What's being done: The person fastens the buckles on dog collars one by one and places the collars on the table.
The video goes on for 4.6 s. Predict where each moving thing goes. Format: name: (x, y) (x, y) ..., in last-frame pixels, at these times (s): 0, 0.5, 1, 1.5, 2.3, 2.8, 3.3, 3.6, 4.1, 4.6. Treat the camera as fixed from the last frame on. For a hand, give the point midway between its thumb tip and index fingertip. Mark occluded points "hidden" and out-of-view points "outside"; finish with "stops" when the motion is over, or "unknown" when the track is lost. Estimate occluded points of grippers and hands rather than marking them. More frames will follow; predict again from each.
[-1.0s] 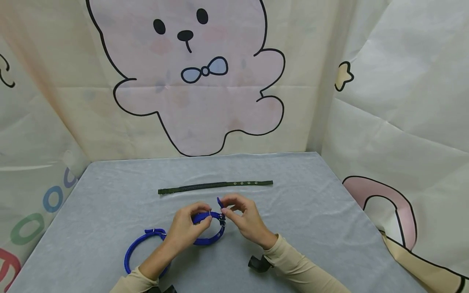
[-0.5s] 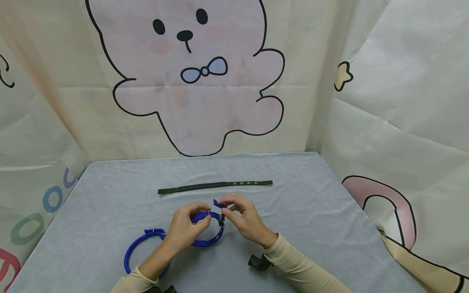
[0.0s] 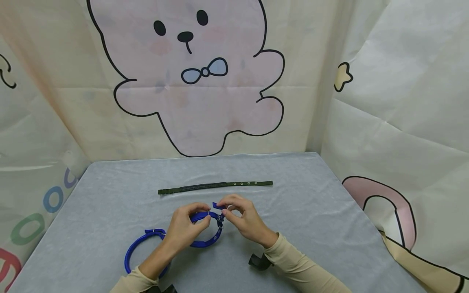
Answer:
left hand: (214, 215) (214, 215) (214, 215) (215, 216) (215, 216) (214, 215) (214, 210) (211, 205) (204, 202) (198, 210)

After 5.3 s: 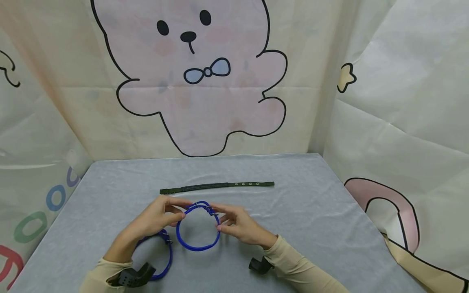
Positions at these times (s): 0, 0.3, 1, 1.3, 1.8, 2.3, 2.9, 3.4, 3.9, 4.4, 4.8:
blue dog collar: (198, 248) (196, 253) (193, 263) (193, 267) (193, 271) stops
left hand: (192, 209) (190, 215) (188, 226) (188, 229) (187, 235) (188, 237) (191, 230) (190, 211) (181, 197) (169, 187) (158, 182)
right hand: (214, 217) (213, 222) (210, 232) (211, 235) (209, 238) (208, 240) (209, 238) (217, 223) (226, 210) (236, 199) (246, 191)

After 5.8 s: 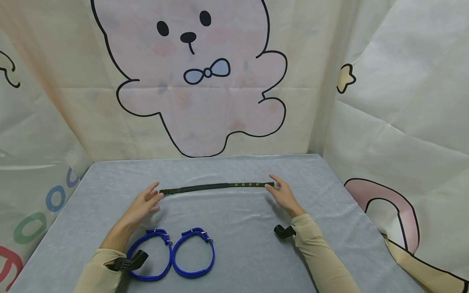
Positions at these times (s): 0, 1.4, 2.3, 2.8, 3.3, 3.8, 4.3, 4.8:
dark green dog collar: (217, 186) (210, 191) (211, 211) (210, 222) (209, 226) (210, 228) (212, 233) (214, 231)
left hand: (162, 188) (153, 190) (163, 187) (167, 186) (160, 190) (169, 191) (177, 194) (182, 195)
right hand: (271, 180) (268, 180) (265, 178) (259, 181) (253, 188) (252, 190) (253, 194) (249, 188)

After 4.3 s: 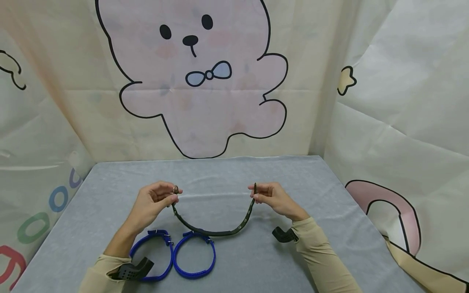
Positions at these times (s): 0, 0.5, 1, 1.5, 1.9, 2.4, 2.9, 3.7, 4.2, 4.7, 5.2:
dark green dog collar: (213, 234) (215, 231) (218, 237) (218, 243) (217, 246) (218, 247) stops
left hand: (179, 195) (183, 195) (192, 199) (195, 201) (198, 203) (203, 207) (209, 210) (214, 215) (217, 217) stops
right hand: (254, 195) (249, 189) (246, 193) (241, 201) (237, 205) (231, 210) (227, 214) (222, 219) stops

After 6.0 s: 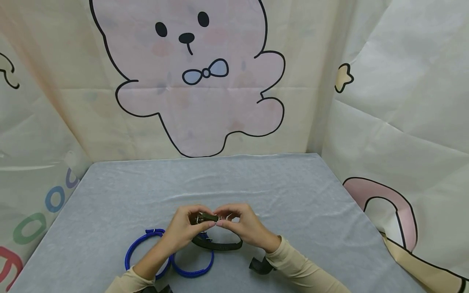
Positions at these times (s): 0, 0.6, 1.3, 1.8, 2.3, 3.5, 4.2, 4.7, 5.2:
dark green dog collar: (218, 247) (219, 247) (221, 247) (219, 247) (217, 247) (209, 251) (211, 253) (212, 254) (212, 258)
left hand: (218, 221) (218, 219) (220, 220) (223, 224) (226, 229) (216, 211) (216, 212) (218, 216) (218, 218)
right hand: (217, 220) (216, 222) (221, 216) (218, 219) (222, 215) (222, 212) (220, 214) (218, 215) (217, 218)

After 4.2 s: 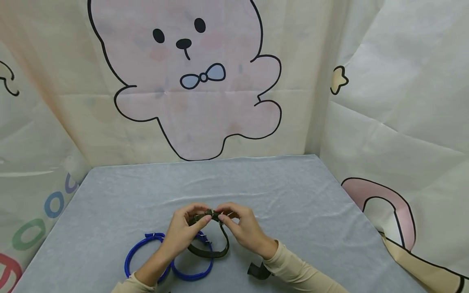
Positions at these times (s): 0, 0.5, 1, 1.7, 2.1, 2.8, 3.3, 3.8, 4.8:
left hand: (214, 214) (216, 218) (216, 220) (221, 222) (223, 227) (221, 222) (222, 222) stops
right hand: (218, 215) (216, 217) (215, 219) (217, 219) (218, 216) (229, 204) (232, 201) (233, 200) (226, 207)

